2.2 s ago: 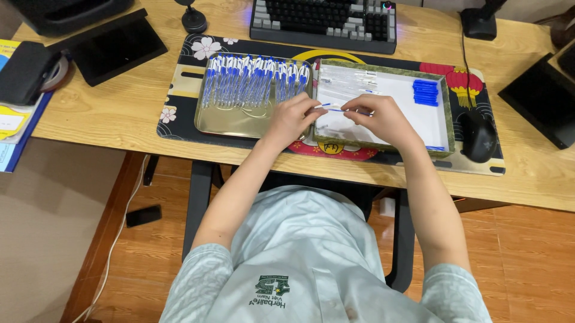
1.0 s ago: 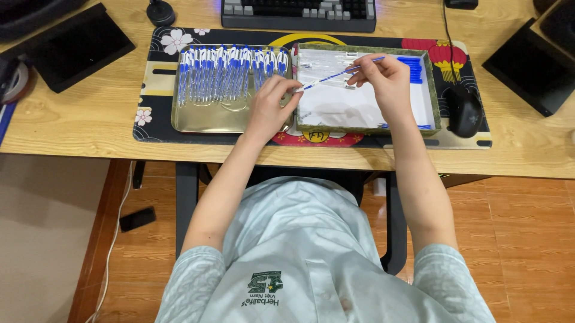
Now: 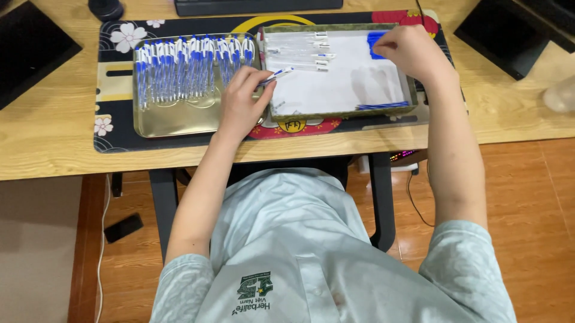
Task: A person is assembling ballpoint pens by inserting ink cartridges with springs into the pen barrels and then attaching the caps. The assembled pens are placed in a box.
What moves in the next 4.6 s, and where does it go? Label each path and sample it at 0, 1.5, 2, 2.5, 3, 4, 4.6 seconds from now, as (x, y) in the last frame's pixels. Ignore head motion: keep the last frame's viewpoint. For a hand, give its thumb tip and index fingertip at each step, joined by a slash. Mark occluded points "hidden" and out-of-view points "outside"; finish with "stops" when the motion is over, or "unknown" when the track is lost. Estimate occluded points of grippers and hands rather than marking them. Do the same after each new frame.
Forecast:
blue pen cap plunger: hidden (341, 59) (315, 55) (301, 60) (301, 61) (294, 69) (303, 76)
right hand: (376, 49)/(374, 52) (350, 62)/(348, 57) (327, 43)/(320, 45) (312, 52)/(307, 50) (308, 59)/(310, 51) (294, 74)/(291, 67) (313, 63)/(298, 69)

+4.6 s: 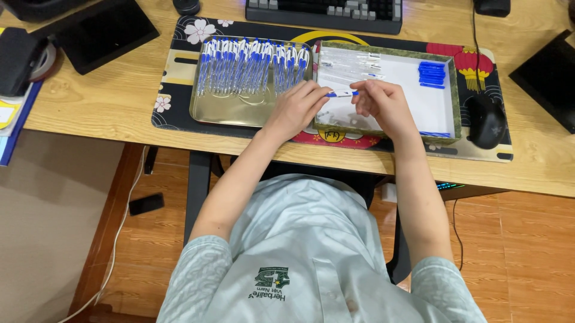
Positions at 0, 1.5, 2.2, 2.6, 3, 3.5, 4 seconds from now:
clear pen barrel with white clip: (329, 94) (331, 99) (300, 62) (269, 45) (271, 44) hidden hidden
blue pen cap plunger: (355, 93) (351, 102) (321, 48) (276, 36) hidden hidden hidden
left hand: (326, 97)/(330, 93) (326, 99)/(329, 96) (301, 71)/(302, 61) (273, 54)/(268, 37) (273, 57)/(274, 49) (280, 54)/(281, 52) (318, 82)/(320, 78)
right hand: (367, 83)/(351, 86) (349, 105)/(343, 99) (361, 82)/(351, 83) (358, 84)/(350, 85) (357, 86)/(349, 88) (366, 78)/(359, 76) (362, 87)/(362, 88)

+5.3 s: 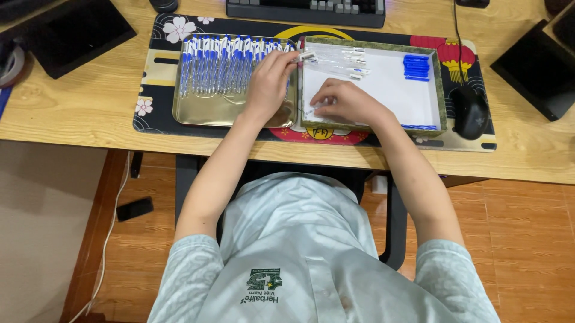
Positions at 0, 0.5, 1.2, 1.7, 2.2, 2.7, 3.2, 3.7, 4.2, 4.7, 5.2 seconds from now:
clear pen barrel with white clip: (297, 60) (300, 70) (316, 80) (317, 80) (314, 81) (317, 80) (316, 83) (310, 77) (306, 73) stops
small metal spring: (314, 109) (328, 100) (334, 80) (336, 76) (334, 79) (336, 81) hidden hidden hidden hidden hidden
blue ink cartridge: hidden hidden hidden hidden hidden hidden hidden (410, 121) (409, 121) (407, 92) (372, 59)
left hand: (295, 69)/(298, 55) (302, 79)/(304, 69) (310, 87)/(311, 83) (312, 87)/(312, 82) (314, 87)/(314, 82) (312, 85)/(313, 82) (314, 88)/(315, 84) (314, 84)/(316, 75) (315, 79)/(315, 71) (310, 74)/(310, 62) (312, 78)/(319, 60)
right hand: (315, 114)/(311, 106) (329, 100)/(326, 100) (337, 78)/(335, 72) (339, 77)/(337, 71) (338, 79)/(336, 72) (339, 85)/(339, 77) (347, 95)/(345, 87) (405, 119)/(401, 125) (405, 119)/(403, 126) (402, 86)/(398, 83) (381, 56)/(377, 45)

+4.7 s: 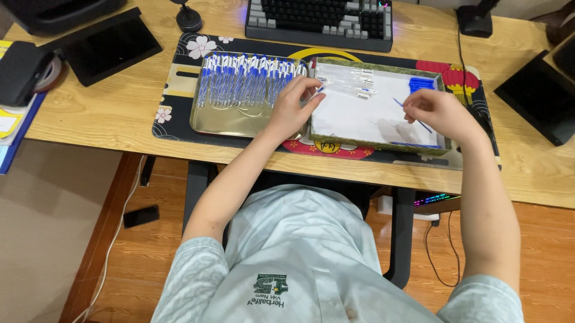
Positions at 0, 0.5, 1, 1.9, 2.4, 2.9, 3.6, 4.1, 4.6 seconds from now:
clear pen barrel with white clip: (314, 93) (317, 96) (319, 97) (326, 89) (327, 90) (322, 92) (324, 91) (321, 97) (320, 94)
blue ink cartridge: (412, 116) (379, 84) (379, 67) (393, 70) (374, 75) hidden hidden hidden hidden
blue pen cap plunger: hidden hidden hidden hidden hidden (420, 101) (417, 109) (385, 116) (358, 94)
left hand: (321, 96)/(321, 86) (323, 100)/(330, 84) (324, 101)/(333, 87) (329, 93)/(337, 85) (331, 94)/(339, 86) (328, 97)/(337, 85) (332, 95)/(340, 84) (332, 99)/(336, 92) (330, 98)/(333, 92)
right hand: (408, 110)/(404, 107) (388, 82)/(384, 72) (373, 77)/(374, 68) (398, 68)/(401, 68) (376, 73)/(380, 72) (422, 84)/(421, 94) (420, 109)/(422, 110) (390, 115)/(390, 115) (362, 95)/(358, 93)

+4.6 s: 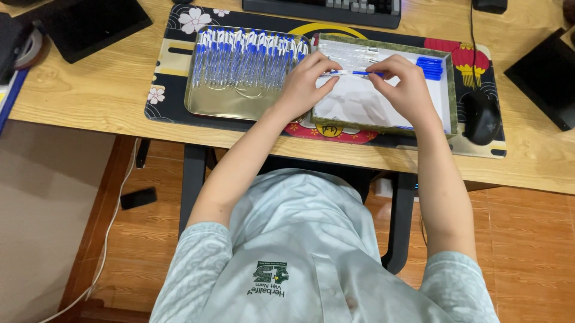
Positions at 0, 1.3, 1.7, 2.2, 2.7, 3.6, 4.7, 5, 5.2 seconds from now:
clear pen barrel with white clip: (325, 74) (330, 77) (331, 77) (331, 77) (333, 80) (334, 85) (342, 77) stops
blue pen cap plunger: (367, 74) (362, 73) (363, 74) (363, 73) (351, 77) hidden (366, 78) stops
left hand: (336, 78)/(339, 71) (339, 79)/(341, 72) (338, 80)/(342, 73) (338, 79)/(342, 72) (339, 82)/(343, 75) (342, 89)/(345, 81) (351, 83)/(348, 76) (356, 87)/(357, 65) (352, 85)/(356, 75)
right hand: (371, 75)/(366, 73) (360, 75)/(356, 72) (360, 74)/(358, 72) (359, 72)/(356, 70) (351, 77)/(351, 75) (351, 85)/(354, 83) (371, 67)/(347, 69) (369, 72)/(351, 73) (383, 64)/(357, 63)

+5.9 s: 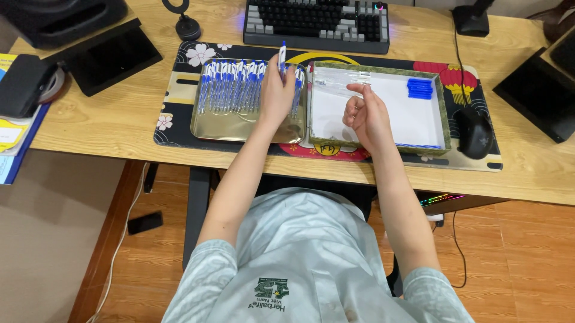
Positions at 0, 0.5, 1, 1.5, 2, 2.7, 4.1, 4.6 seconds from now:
clear pen barrel with white clip: (337, 87) (337, 87) (337, 87) (337, 87) (337, 87) (342, 94) (306, 83) (308, 84)
left hand: (293, 71)/(285, 57) (289, 90)/(285, 77) (298, 91)/(296, 84) (299, 91)/(298, 88) (309, 96)/(311, 85) (313, 95)/(317, 90) (311, 90)/(309, 80) (313, 90)/(310, 81)
right hand: (366, 86)/(348, 87) (358, 93)/(345, 90) (353, 99)/(342, 95) (355, 97)/(345, 95) (405, 70)/(394, 68) (366, 92)/(364, 93) (310, 130)/(310, 125) (311, 122)/(311, 119)

